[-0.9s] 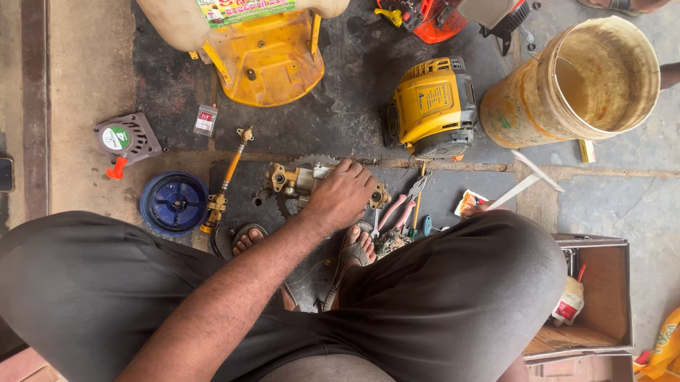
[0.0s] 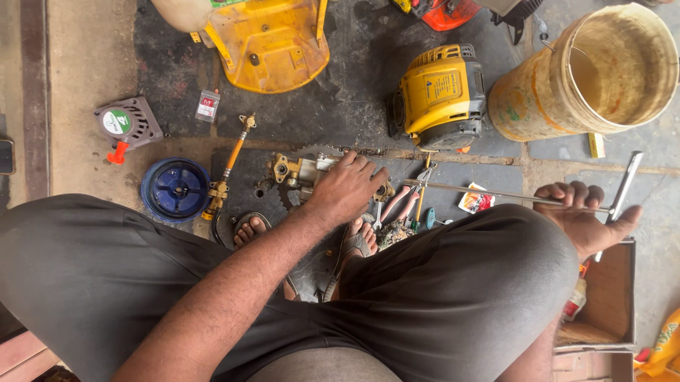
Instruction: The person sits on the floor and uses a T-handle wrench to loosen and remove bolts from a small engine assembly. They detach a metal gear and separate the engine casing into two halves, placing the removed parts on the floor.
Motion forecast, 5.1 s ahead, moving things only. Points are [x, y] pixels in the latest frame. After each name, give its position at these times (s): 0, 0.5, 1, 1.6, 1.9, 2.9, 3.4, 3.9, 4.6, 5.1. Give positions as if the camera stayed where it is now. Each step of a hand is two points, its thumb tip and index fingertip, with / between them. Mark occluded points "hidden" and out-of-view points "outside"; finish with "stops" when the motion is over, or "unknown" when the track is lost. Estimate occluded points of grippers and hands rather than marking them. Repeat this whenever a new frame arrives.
steel T-handle wrench: [521, 198] [507, 197] [493, 195] [493, 190] [488, 200] [571, 222] [491, 205] [495, 200] [488, 190] [479, 191]
left hand: [359, 197]/[382, 168] [360, 194]/[384, 166] [359, 190]/[383, 166] [361, 195]/[382, 164] [361, 190]/[383, 162] [365, 190]/[383, 157] [362, 172]/[376, 151] [362, 175]/[377, 152] stops
right hand: [630, 208]/[594, 209] [597, 201]/[589, 216] [572, 206]/[566, 212] [564, 191]/[559, 192] [541, 192]/[531, 186] [572, 203]/[563, 194] [584, 203]/[572, 196] [563, 199]/[546, 197] [569, 172]/[564, 170] [548, 189]/[532, 174]

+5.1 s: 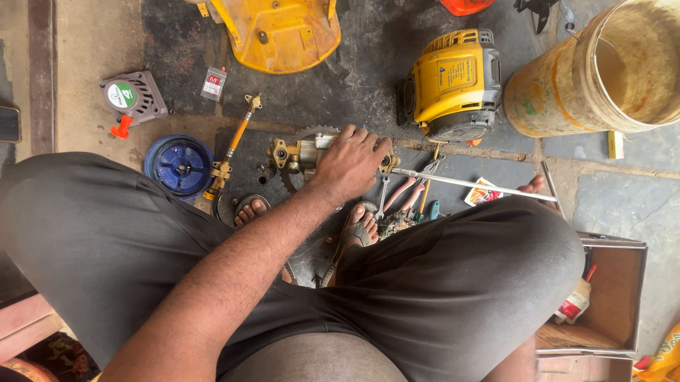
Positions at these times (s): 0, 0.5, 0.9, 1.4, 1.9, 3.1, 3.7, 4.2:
steel T-handle wrench: [487, 187] [490, 181] [498, 185] [493, 189] hidden [386, 214] stops
left hand: [363, 166]/[380, 138] [364, 161]/[381, 139] [388, 180]/[386, 142] [389, 181]/[389, 144] [391, 178]/[390, 143] [392, 183]/[392, 140] [281, 143]/[264, 82] [295, 149]/[281, 97]
right hand: [559, 189]/[543, 173] [548, 186]/[535, 170] [569, 181]/[550, 175] [569, 191]/[555, 173] [560, 185]/[551, 180] [457, 142]/[448, 139] [401, 152]/[403, 159] [401, 155]/[402, 157]

